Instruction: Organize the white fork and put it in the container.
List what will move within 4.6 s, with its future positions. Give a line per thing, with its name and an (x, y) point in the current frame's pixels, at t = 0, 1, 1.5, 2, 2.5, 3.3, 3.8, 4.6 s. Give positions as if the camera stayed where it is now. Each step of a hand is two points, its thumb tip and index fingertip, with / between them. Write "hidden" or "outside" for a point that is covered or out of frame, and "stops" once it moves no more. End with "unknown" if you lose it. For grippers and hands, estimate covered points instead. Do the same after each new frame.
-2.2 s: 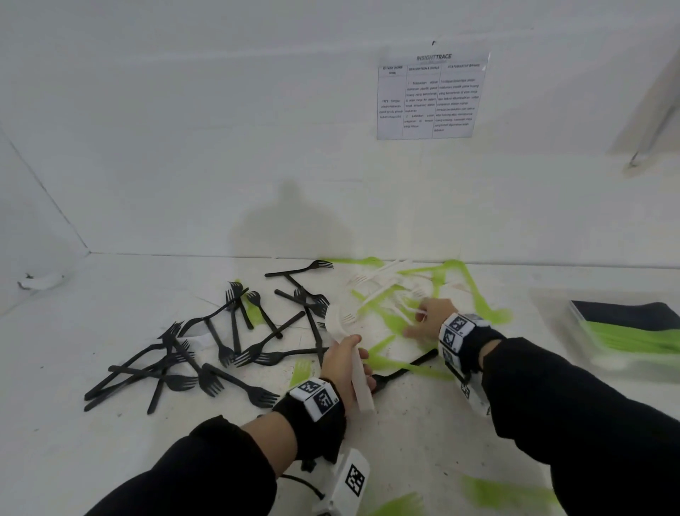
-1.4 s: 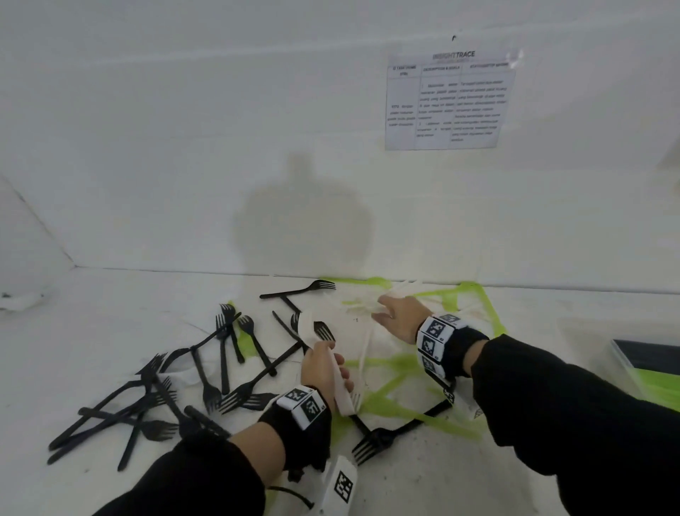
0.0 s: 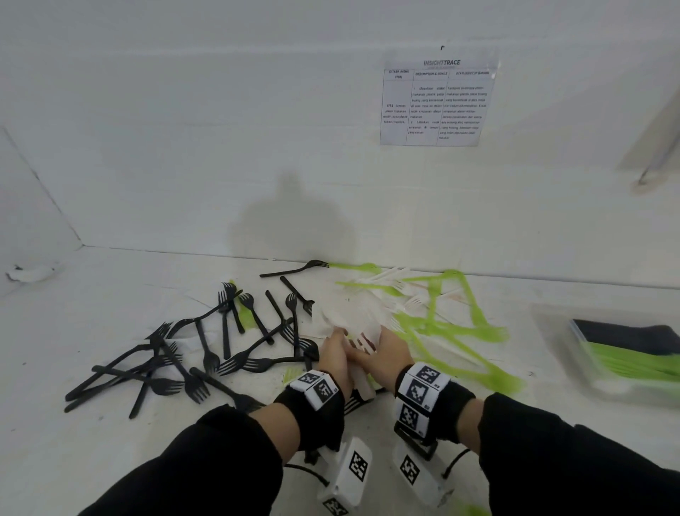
stack of white plastic forks: (348, 349) (353, 369) (354, 373) (359, 376) (358, 376) (359, 364) stops
left hand: (344, 324)/(357, 333) (344, 331)/(370, 345) (352, 336)/(350, 349) (348, 341)/(368, 354) (350, 342)/(380, 350) (349, 328)/(357, 344) (352, 332)/(354, 342) (352, 339)/(352, 349)
right hand: (341, 342)/(354, 337) (346, 337)/(353, 351) (364, 344)/(359, 331) (360, 337)/(359, 339) (354, 344)/(357, 341) (377, 316)/(370, 318) (414, 300)/(417, 296) (412, 297)/(420, 302)

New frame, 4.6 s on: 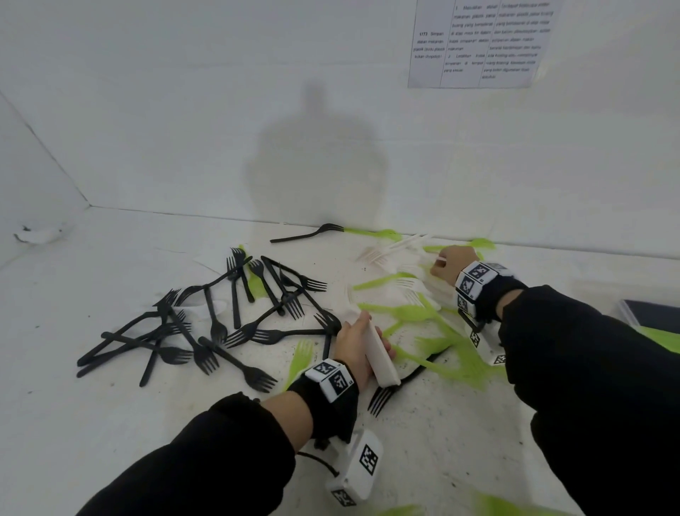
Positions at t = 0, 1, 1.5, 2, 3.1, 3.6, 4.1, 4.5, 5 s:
left hand: (368, 313)/(368, 323) (373, 316)/(373, 324) (375, 317)/(376, 326) (380, 316)/(380, 333) (374, 311)/(382, 322) (376, 314)/(398, 318) (374, 312)/(383, 313) (376, 318)/(386, 318) (381, 319)/(380, 319)
right hand: (435, 268)/(445, 274) (444, 269)/(455, 281) (430, 263)/(445, 267) (426, 293)/(440, 290) (389, 302)/(388, 310) (382, 314)/(384, 321) (386, 329)/(376, 328) (381, 331)/(384, 310) (386, 324)/(378, 317)

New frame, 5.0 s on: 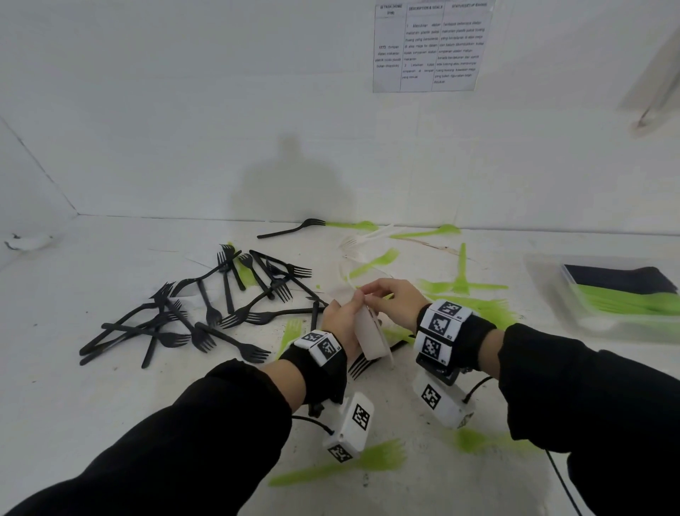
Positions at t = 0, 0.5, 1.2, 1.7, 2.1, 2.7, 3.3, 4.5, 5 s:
stack of white plastic forks: (363, 320) (359, 322) (340, 310) (339, 309) (343, 312) (347, 316) (342, 305) (338, 294) (342, 310)
left hand: (360, 292)/(360, 294) (366, 298)/(362, 296) (346, 286)/(343, 285) (344, 291)/(340, 290) (342, 289)/(341, 292) (345, 293)/(345, 293) (348, 287)/(342, 284) (338, 275)/(330, 281) (347, 290)/(341, 285)
right hand: (365, 295)/(358, 290) (411, 288)/(417, 283) (349, 262)/(358, 259) (366, 209)/(374, 211) (352, 277)/(346, 273) (345, 295)/(344, 288) (350, 269)/(346, 274) (344, 257)/(343, 254) (351, 268)/(352, 264)

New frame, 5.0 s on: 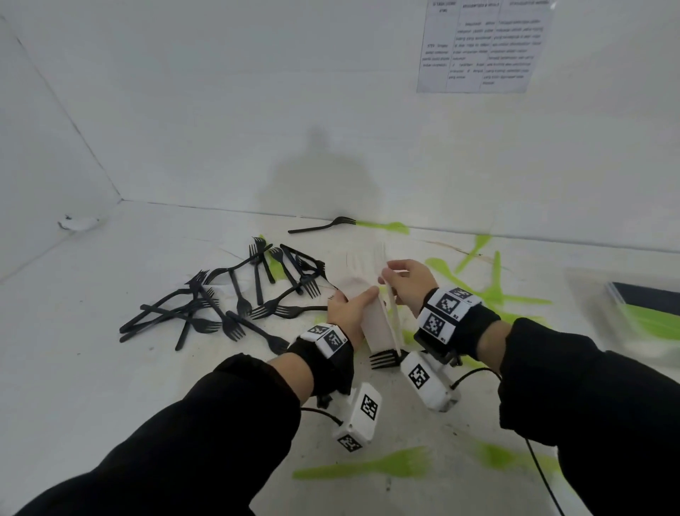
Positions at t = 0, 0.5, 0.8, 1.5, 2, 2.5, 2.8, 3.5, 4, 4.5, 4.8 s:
stack of white plastic forks: (371, 311) (360, 341) (348, 356) (405, 358) (500, 385) (670, 375) outside outside (663, 422) (662, 419) (661, 416)
left hand: (377, 291)/(371, 286) (353, 312)/(365, 312) (350, 335)/(345, 337) (398, 326)/(392, 315) (485, 377)/(511, 376) (671, 378)/(654, 367) outside/(608, 362) outside/(603, 356) stops
right hand: (383, 269)/(383, 265) (357, 303)/(355, 302) (356, 347)/(348, 328) (407, 347)/(406, 331) (486, 398)/(490, 355) (657, 396)/(643, 348) outside outside outside/(669, 396) outside/(667, 393) outside/(675, 393)

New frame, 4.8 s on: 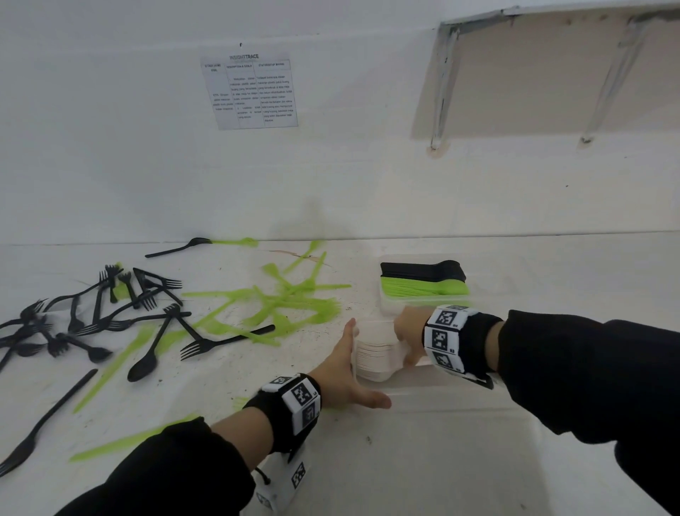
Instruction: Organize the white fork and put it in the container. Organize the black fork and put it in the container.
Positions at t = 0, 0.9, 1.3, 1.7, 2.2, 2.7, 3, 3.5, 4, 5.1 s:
bunch of black plastic forks: (226, 340) (226, 340) (226, 340) (226, 340) (226, 340) (226, 340) (226, 340) (220, 347) (238, 294) (181, 310)
left hand: (391, 399)/(348, 316) (392, 399)/(345, 318) (395, 403)/(346, 318) (390, 399)/(345, 318) (402, 410)/(344, 317) (322, 365)/(304, 325) (215, 372)/(225, 359) (155, 373)/(171, 365) (193, 306)/(178, 302) (180, 299)/(198, 296)
right hand: (405, 358)/(408, 337) (408, 361)/(405, 341) (425, 365)/(422, 369) unknown

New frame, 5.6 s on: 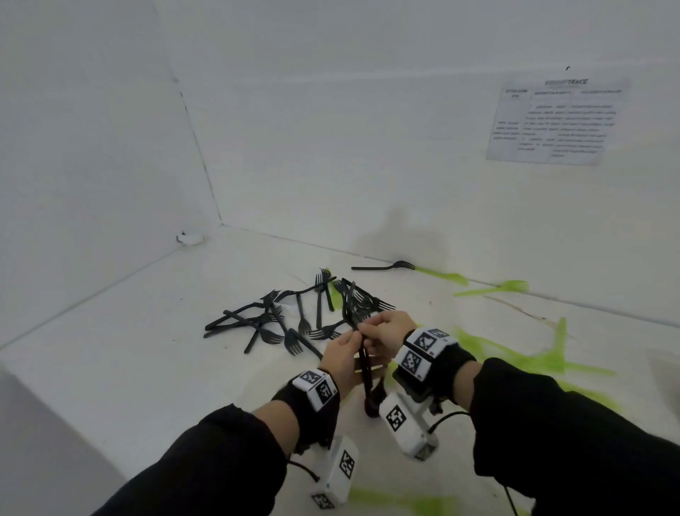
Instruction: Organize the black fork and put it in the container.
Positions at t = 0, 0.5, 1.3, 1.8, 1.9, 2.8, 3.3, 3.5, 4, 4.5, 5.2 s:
bunch of black plastic forks: (360, 343) (327, 337) (282, 324) (280, 324) (274, 324) (247, 331) (270, 333) (280, 327) (278, 330) (271, 338) (242, 347)
left hand: (357, 332)/(376, 331) (323, 327)/(339, 325) (284, 319)/(296, 316) (282, 318)/(294, 314) (276, 318)/(289, 316) (250, 330)/(263, 325) (267, 323)/(279, 321) (280, 319)/(293, 313) (275, 324)/(285, 323) (268, 331)/(282, 323) (240, 338)/(255, 332)
right hand: (360, 329)/(365, 330) (326, 320)/(325, 322) (354, 343)/(359, 335) (340, 327)/(336, 319) (339, 322)/(341, 317) (309, 340)/(296, 342) (296, 312)/(303, 307) (279, 328)/(289, 327) (285, 317)/(287, 319) (271, 320)/(271, 315) (238, 340)/(239, 332)

